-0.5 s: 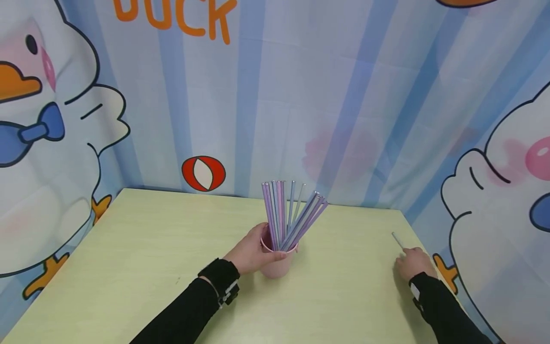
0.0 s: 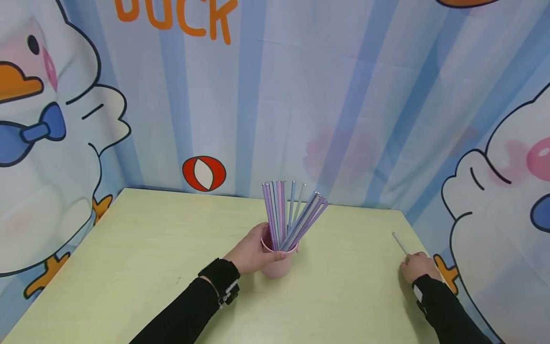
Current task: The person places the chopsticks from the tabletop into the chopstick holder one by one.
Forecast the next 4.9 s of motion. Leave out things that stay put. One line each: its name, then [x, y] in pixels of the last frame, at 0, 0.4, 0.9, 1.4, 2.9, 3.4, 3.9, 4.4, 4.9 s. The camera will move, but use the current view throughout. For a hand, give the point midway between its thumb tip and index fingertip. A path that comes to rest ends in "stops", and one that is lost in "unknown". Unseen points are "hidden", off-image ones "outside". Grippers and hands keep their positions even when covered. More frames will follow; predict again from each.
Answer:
pale blue chopstick: [407, 254] [407, 256] [401, 258] [389, 262] [355, 248] [348, 223] [338, 210] [327, 199] [318, 206]
right hand: [396, 254] [396, 255] [391, 257] [381, 257] [345, 228] [343, 212] [338, 193] [329, 188] [317, 196]

